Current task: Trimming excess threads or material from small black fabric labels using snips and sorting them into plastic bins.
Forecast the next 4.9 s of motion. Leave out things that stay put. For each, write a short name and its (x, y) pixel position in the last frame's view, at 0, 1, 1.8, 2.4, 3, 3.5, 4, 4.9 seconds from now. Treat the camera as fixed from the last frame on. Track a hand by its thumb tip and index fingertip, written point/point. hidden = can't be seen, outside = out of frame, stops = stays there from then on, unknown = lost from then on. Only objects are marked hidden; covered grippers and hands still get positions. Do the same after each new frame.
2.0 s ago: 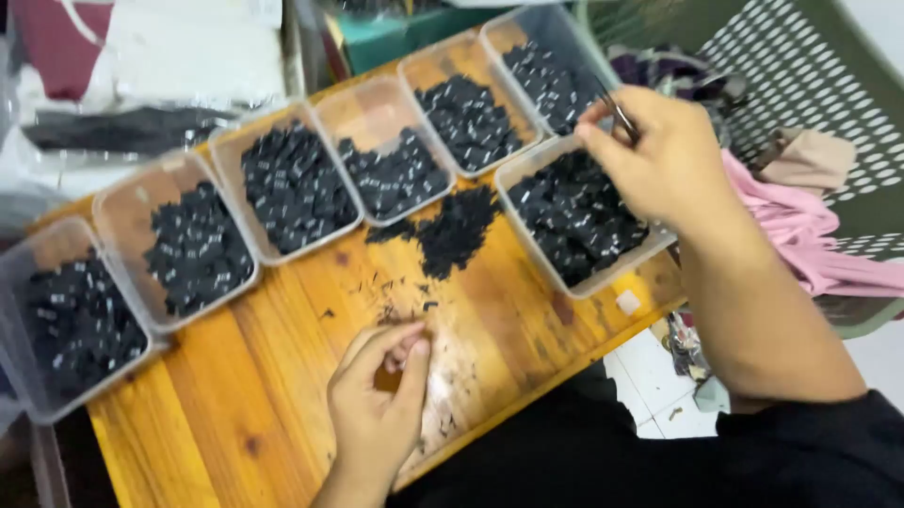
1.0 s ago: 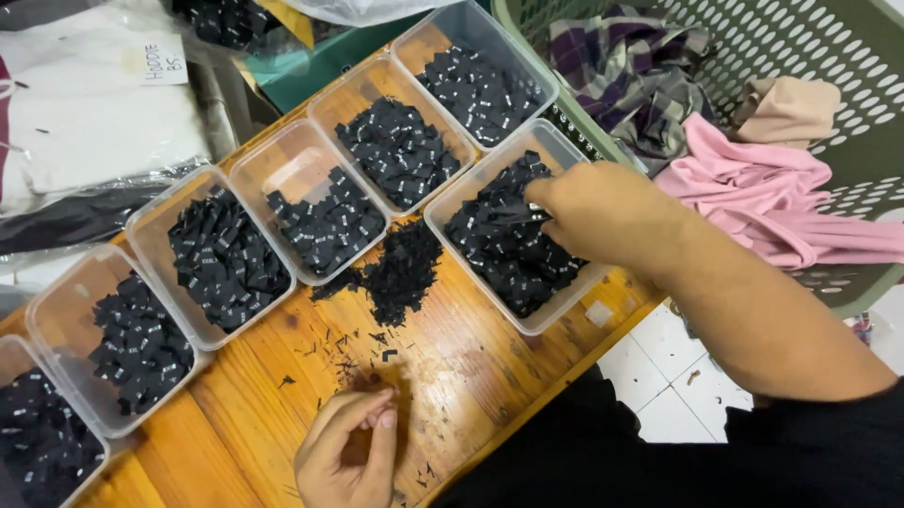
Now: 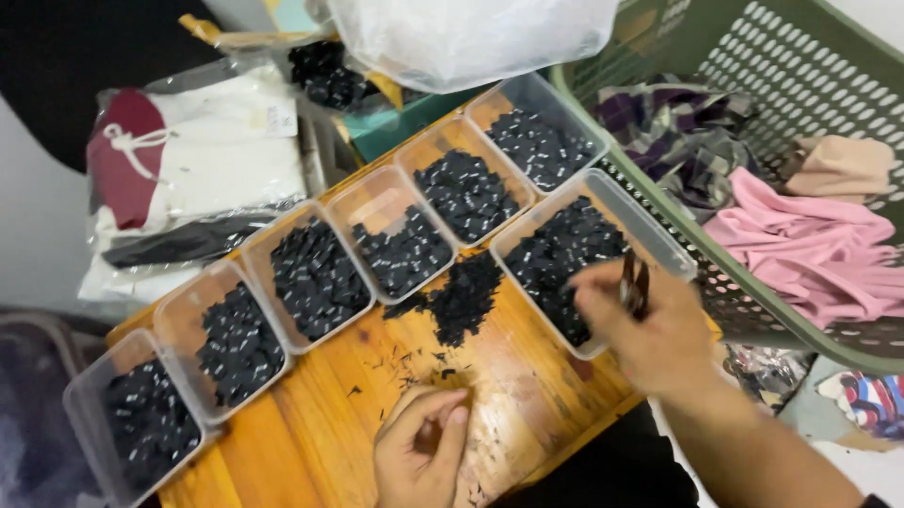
small dark thread snips: (634, 286) (508, 363) (495, 369) stops
small black fabric label: hidden (483, 368) (457, 373) (462, 374) stops
left hand: (462, 407)/(469, 395) (460, 376)/(463, 369) (443, 370)/(456, 368) (456, 371)/(463, 371) (456, 370)/(466, 369) (460, 370)/(469, 370) stops
right hand: (582, 292)/(571, 292) (518, 370)/(491, 359) (498, 375)/(486, 372) (494, 378)/(487, 380) (496, 376)/(491, 386) (495, 377)/(494, 389) stops

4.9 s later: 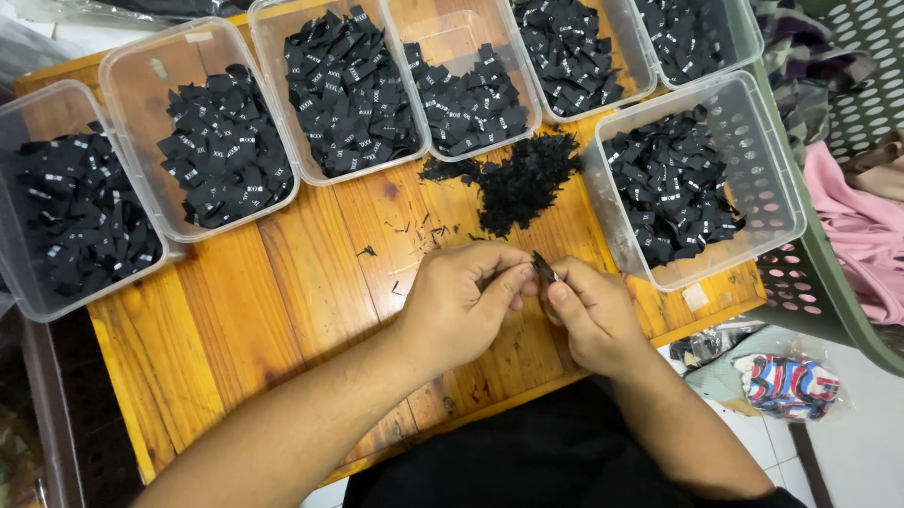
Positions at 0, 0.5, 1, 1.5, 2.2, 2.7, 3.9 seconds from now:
small dark thread snips: (547, 271) (547, 272) (572, 257) (588, 265) (544, 264) (541, 266) (584, 280)
left hand: (524, 264)/(536, 274) (524, 267)/(536, 278) (512, 260)/(531, 243) (523, 272)/(546, 256) (518, 254)/(530, 257) (514, 254)/(525, 259) (509, 266)/(534, 236)
right hand: (555, 278)/(540, 300) (556, 277)/(546, 304) (585, 259)/(551, 277) (559, 272)/(553, 260) (555, 273)/(536, 280) (556, 270)/(536, 281) (545, 282)/(549, 273)

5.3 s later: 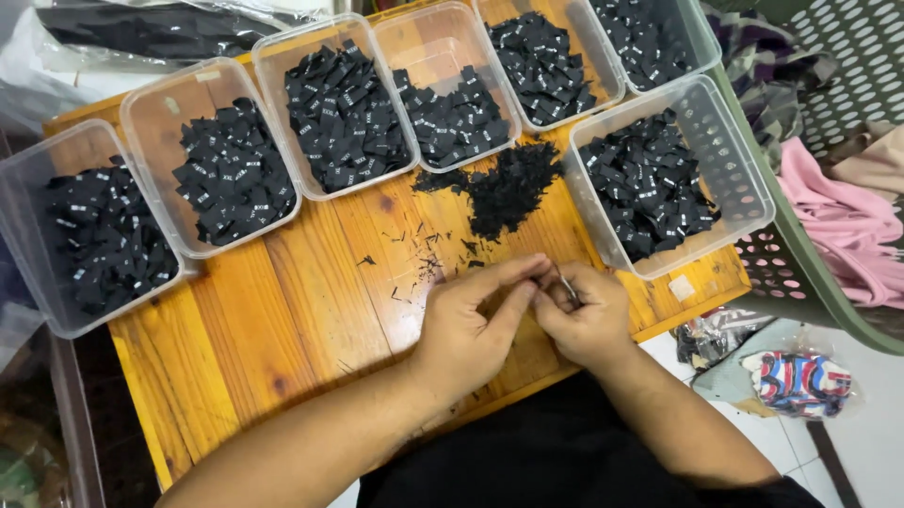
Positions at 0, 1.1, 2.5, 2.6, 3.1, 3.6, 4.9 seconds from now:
small dark thread snips: (569, 289) (578, 267) (535, 276) (535, 277) (535, 276) (541, 270) (557, 258)
small black fabric label: (537, 281) (526, 269) (515, 261) (518, 263) (521, 265) (515, 262) hidden
left hand: (532, 285)/(547, 260) (513, 276)/(522, 264) (505, 267)/(513, 262) (509, 267)/(517, 262) (513, 272)/(521, 267) (507, 270)/(515, 260) (343, 161)/(352, 130)
right hand: (534, 289)/(540, 286) (551, 269)/(546, 258) (543, 281)/(525, 302) (542, 284)/(526, 304) (543, 280)/(525, 300) (551, 274)/(532, 298) (574, 261)/(545, 282)

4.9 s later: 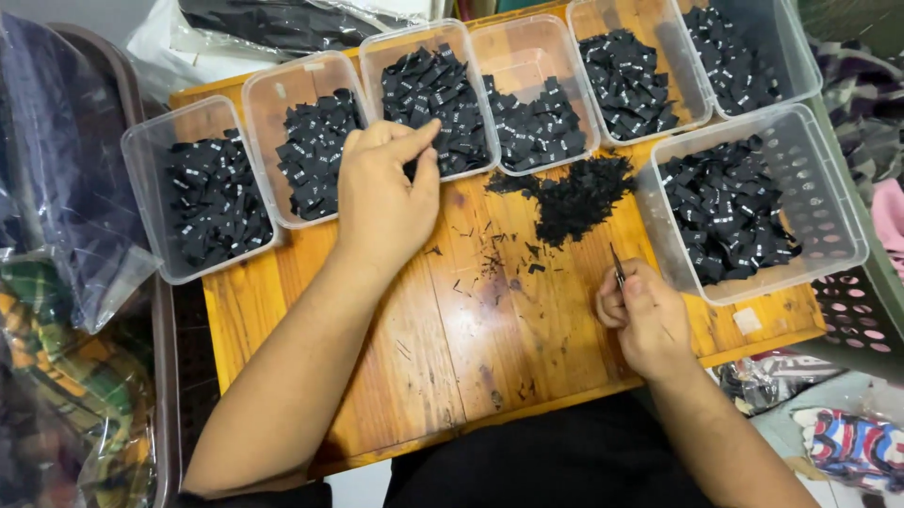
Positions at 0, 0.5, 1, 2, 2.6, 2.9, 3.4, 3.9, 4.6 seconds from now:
small dark thread snips: (619, 270) (701, 365) (763, 198) (642, 339) (624, 319) (623, 316) (624, 312) (626, 310) (635, 308)
small black fabric label: hidden hidden hidden (589, 301) (576, 286) (579, 283) (573, 276) (575, 281) (576, 287)
left hand: (426, 153)/(440, 125) (521, 216)/(545, 201) (540, 242)/(570, 235) (582, 283)/(596, 276) (569, 289)/(584, 263) (573, 291)/(585, 268) (568, 279)/(576, 259) (569, 293)/(590, 291) (567, 282)/(582, 266)
right hand: (637, 275)/(602, 293) (685, 378)/(668, 364) (744, 214)/(739, 182) (583, 323)/(590, 309) (568, 302)/(575, 293) (568, 298)/(574, 292) (581, 302)/(597, 274) (581, 295)/(600, 277) (584, 291)/(607, 272)

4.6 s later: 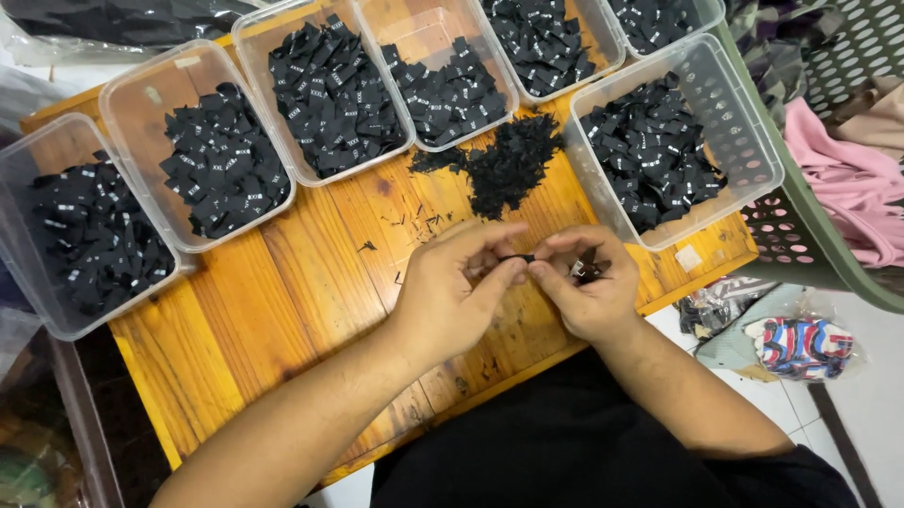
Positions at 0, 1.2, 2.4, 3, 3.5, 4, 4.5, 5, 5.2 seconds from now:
small dark thread snips: (585, 270) (520, 250) (516, 257) (516, 258) (516, 258) (516, 257) (561, 236) stops
small black fabric label: (523, 260) (494, 230) (510, 246) (510, 247) (509, 248) (511, 249) (517, 245) (513, 261) (518, 251)
left hand: (511, 257)/(522, 238) (483, 232)/(493, 234) (509, 248)/(512, 247) (510, 252)/(512, 248) (509, 251)/(510, 250) (509, 251)/(511, 247) (514, 248)/(523, 234) (522, 263)/(529, 216) (520, 259)/(530, 218)
right hand: (532, 261)/(552, 237) (529, 261)/(500, 267) (531, 262)/(509, 283) (529, 265)/(509, 285) (527, 261)/(509, 286) (533, 255)/(512, 286) (548, 246)/(531, 244) (533, 253)/(525, 245) (533, 246)/(524, 246)

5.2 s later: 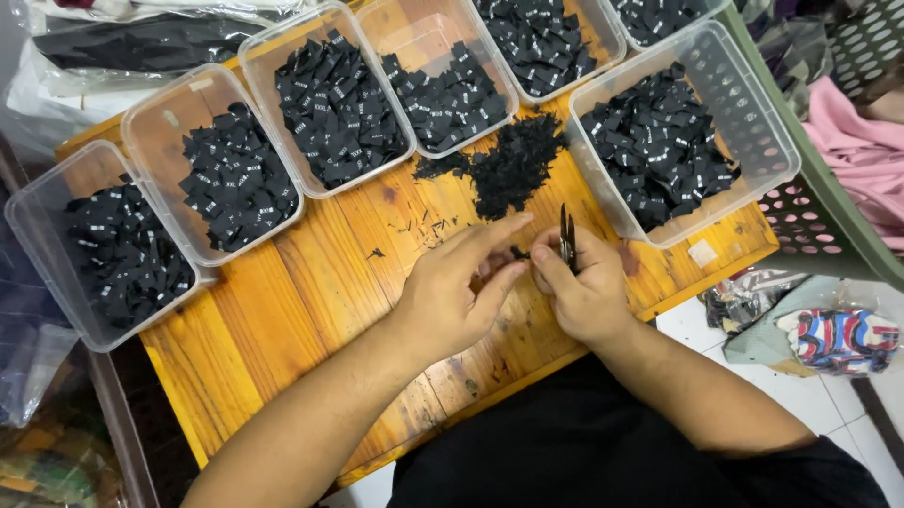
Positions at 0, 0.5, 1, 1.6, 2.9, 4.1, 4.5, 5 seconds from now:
small dark thread snips: (566, 238) (560, 239) (562, 250) (566, 254) (514, 249) (514, 247) (513, 246) (533, 229)
small black fabric label: (520, 253) (510, 251) (517, 256) (518, 246) (504, 238) stops
left hand: (520, 261)/(527, 220) (509, 257)/(507, 223) (511, 259)/(506, 214) (512, 248)/(516, 232) (489, 240)/(497, 233) (495, 243)/(499, 234) (495, 243)/(500, 236) (491, 236)/(498, 224)
right hand: (537, 246)/(528, 247) (534, 251)/(524, 244) (523, 260)/(523, 248) (524, 251)/(524, 240) (525, 254)/(521, 287) (528, 249)/(519, 287) (523, 247)/(517, 286) (548, 236)/(520, 263)

